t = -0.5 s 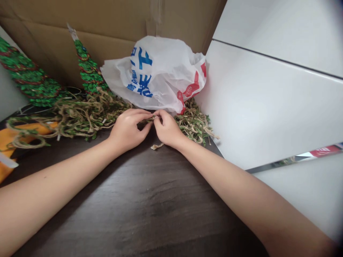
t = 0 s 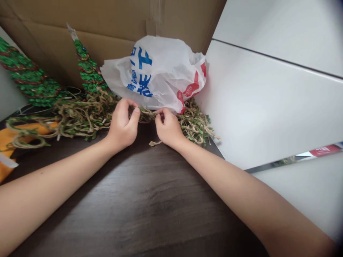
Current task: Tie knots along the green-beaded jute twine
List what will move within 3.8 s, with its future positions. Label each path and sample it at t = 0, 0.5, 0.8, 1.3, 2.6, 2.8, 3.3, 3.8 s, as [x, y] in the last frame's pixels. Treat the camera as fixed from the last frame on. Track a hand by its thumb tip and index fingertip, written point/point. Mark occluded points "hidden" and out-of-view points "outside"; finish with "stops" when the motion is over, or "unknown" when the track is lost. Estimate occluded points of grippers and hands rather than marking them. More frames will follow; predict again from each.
left hand: [137, 111]/[137, 111] [146, 118]/[145, 118] [150, 117]/[149, 122] [145, 115]/[143, 119] [148, 115]/[149, 119] [142, 110]/[142, 112] [132, 114]/[131, 123] [147, 116]/[150, 109]
right hand: [157, 115]/[154, 115] [158, 114]/[156, 112] [153, 115]/[151, 115] [154, 117]/[153, 116] [153, 120]/[149, 114] [156, 119]/[150, 115] [164, 109]/[163, 107] [151, 110]/[149, 112]

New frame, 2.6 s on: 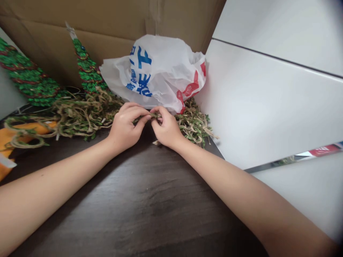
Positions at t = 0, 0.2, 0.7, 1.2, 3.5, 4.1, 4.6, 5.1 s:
green-beaded jute twine: [153, 116] [149, 116] [148, 114] [149, 113] [146, 111] [151, 114] [148, 116] [144, 110]
left hand: [148, 115]/[149, 119] [141, 110]/[142, 112] [131, 113]/[130, 123] [147, 116]/[150, 109] [129, 109]/[137, 102] [147, 115]/[149, 118] [146, 117]/[149, 120] unknown
right hand: [152, 119]/[148, 114] [155, 119]/[150, 115] [163, 108]/[162, 107] [150, 110]/[148, 112] [156, 112]/[153, 114] [152, 112]/[151, 118] [149, 114]/[146, 117] [151, 112]/[150, 117]

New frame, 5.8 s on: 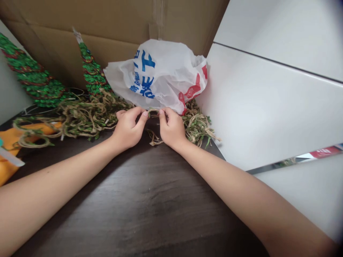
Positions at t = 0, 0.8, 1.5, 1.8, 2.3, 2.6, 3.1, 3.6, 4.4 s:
left hand: [147, 113]/[148, 120] [150, 117]/[150, 111] [152, 118]/[152, 115] [148, 116]/[146, 113] [151, 117]/[153, 111] [153, 118]/[154, 114] [153, 117]/[151, 115] [153, 119]/[151, 117] unknown
right hand: [158, 110]/[156, 117] [154, 115]/[151, 118] [152, 115]/[150, 119] [152, 116]/[151, 120] [155, 112]/[153, 117] [155, 113]/[152, 116] [151, 114]/[148, 118] [153, 115]/[151, 121] [154, 114]/[153, 119]

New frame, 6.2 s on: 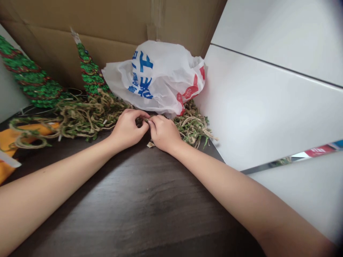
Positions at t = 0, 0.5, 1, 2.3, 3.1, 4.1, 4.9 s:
left hand: [146, 123]/[151, 120] [145, 121]/[149, 121] [149, 119]/[152, 120] [149, 119]/[151, 117] [147, 123]/[148, 124] [148, 115]/[142, 127] [150, 119]/[149, 127]
right hand: [150, 122]/[146, 124] [153, 121]/[149, 124] [153, 119]/[149, 123] [152, 117]/[149, 121] [153, 118]/[151, 121] [155, 115]/[152, 119] [153, 118]/[152, 122]

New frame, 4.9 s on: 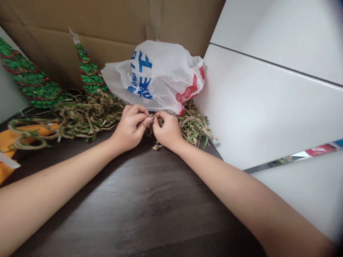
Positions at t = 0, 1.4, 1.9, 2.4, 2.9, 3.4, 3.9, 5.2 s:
left hand: [149, 119]/[148, 127] [150, 118]/[152, 121] [149, 122]/[151, 126] [141, 116]/[136, 123] [149, 119]/[148, 122] [145, 116]/[146, 119] [149, 119]/[150, 121] [148, 118]/[150, 118]
right hand: [153, 118]/[151, 122] [152, 119]/[151, 123] [152, 115]/[152, 123] [160, 110]/[160, 117] [152, 115]/[153, 122] [151, 117]/[152, 123] [152, 113]/[152, 120] [152, 117]/[148, 118]

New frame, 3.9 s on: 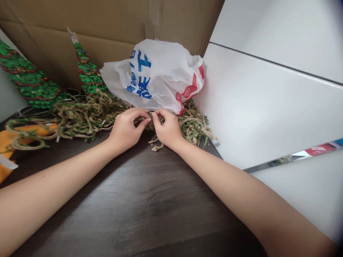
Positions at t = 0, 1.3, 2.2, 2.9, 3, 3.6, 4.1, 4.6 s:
left hand: [148, 119]/[149, 121] [147, 118]/[150, 118] [149, 119]/[149, 114] [141, 114]/[142, 119] [147, 117]/[146, 121] [151, 122]/[153, 125] [148, 117]/[148, 117] [147, 120]/[150, 119]

